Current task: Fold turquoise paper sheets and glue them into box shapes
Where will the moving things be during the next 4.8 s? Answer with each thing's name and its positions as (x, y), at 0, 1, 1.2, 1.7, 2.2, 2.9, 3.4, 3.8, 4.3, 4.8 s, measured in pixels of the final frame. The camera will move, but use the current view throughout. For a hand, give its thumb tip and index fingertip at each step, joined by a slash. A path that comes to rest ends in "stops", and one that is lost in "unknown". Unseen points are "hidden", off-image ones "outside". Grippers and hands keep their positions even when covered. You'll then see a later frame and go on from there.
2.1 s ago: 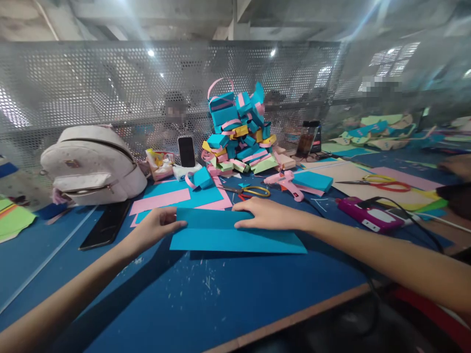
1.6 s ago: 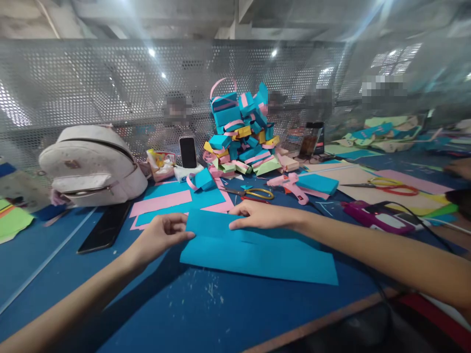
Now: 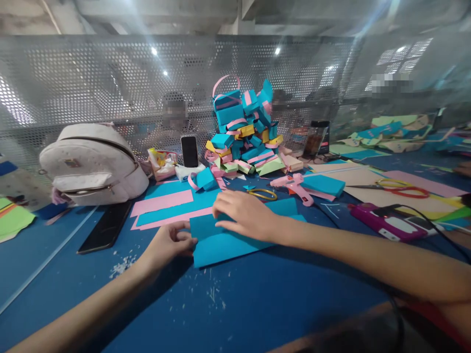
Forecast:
turquoise paper sheet: (243, 239) (248, 227) (248, 226) (246, 227) (250, 230) (248, 216) (259, 222) (244, 217) (236, 225) (231, 226)
left hand: (204, 239)/(194, 231) (196, 244)/(196, 238) (193, 243)/(196, 227) (195, 243)/(200, 221) (192, 245)/(202, 226) (197, 233)/(193, 214) (204, 236)/(209, 228) (199, 215)/(199, 219) (184, 196)/(179, 206) (183, 203)/(180, 202)
right hand: (218, 226)/(218, 218) (218, 251)/(205, 246) (219, 252)/(204, 247) (218, 255)/(203, 250) (214, 257)/(204, 255) (217, 248)/(208, 233) (223, 265)/(221, 239) (231, 250)/(231, 251) (244, 279)/(247, 278) (244, 272)/(246, 274)

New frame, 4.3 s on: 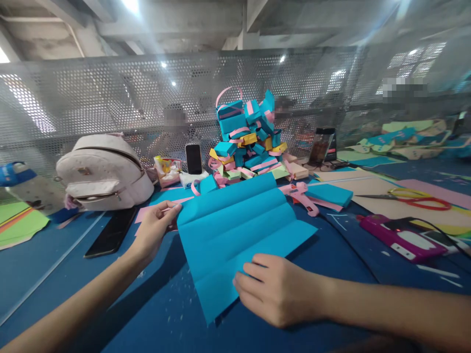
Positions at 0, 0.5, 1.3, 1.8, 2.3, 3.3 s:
turquoise paper sheet: (235, 235) (232, 236) (212, 234) (220, 265) (231, 283) (231, 275)
left hand: (186, 205)/(180, 214) (185, 211)/(182, 210) (174, 247)/(193, 232) (181, 328)/(180, 339) (195, 345)/(224, 307) (195, 320)/(210, 304)
right hand: (243, 293)/(246, 292) (243, 285)/(246, 287) (251, 259)/(240, 257) (272, 265)/(262, 269) (269, 291)/(243, 296) (266, 278)/(263, 277)

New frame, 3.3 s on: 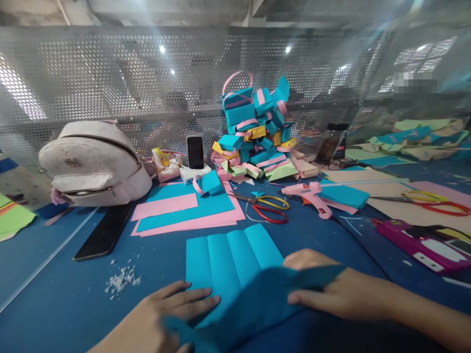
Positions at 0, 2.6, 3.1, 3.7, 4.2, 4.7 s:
turquoise paper sheet: (243, 289) (221, 245) (220, 244) (219, 250) stops
right hand: (284, 295)/(277, 289) (250, 269)/(226, 252) (248, 263)/(225, 251) (250, 273)/(226, 253) stops

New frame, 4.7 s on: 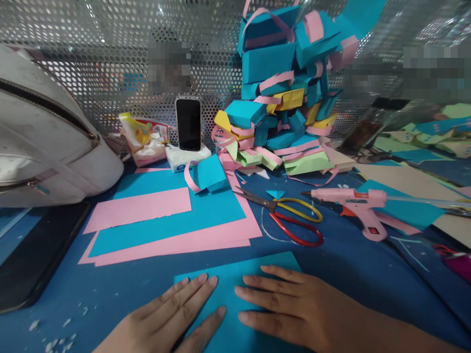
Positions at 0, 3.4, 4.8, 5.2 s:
turquoise paper sheet: (230, 310) (242, 317) (233, 347) outside
left hand: (198, 350)/(225, 315) outside/(228, 316) (145, 329)/(140, 300) outside/(114, 310)
right hand: outside/(239, 323) outside/(243, 307) unknown

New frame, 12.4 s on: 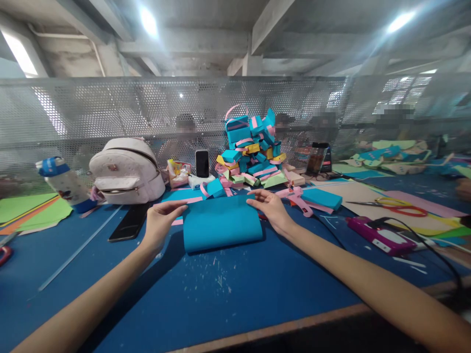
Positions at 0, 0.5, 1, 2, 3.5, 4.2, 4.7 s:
right hand: (246, 201)/(248, 195) (246, 201)/(248, 196) (250, 196)/(251, 195) (250, 195)/(251, 195) (247, 196)/(249, 196) (216, 205)/(216, 201) (216, 205)/(216, 202)

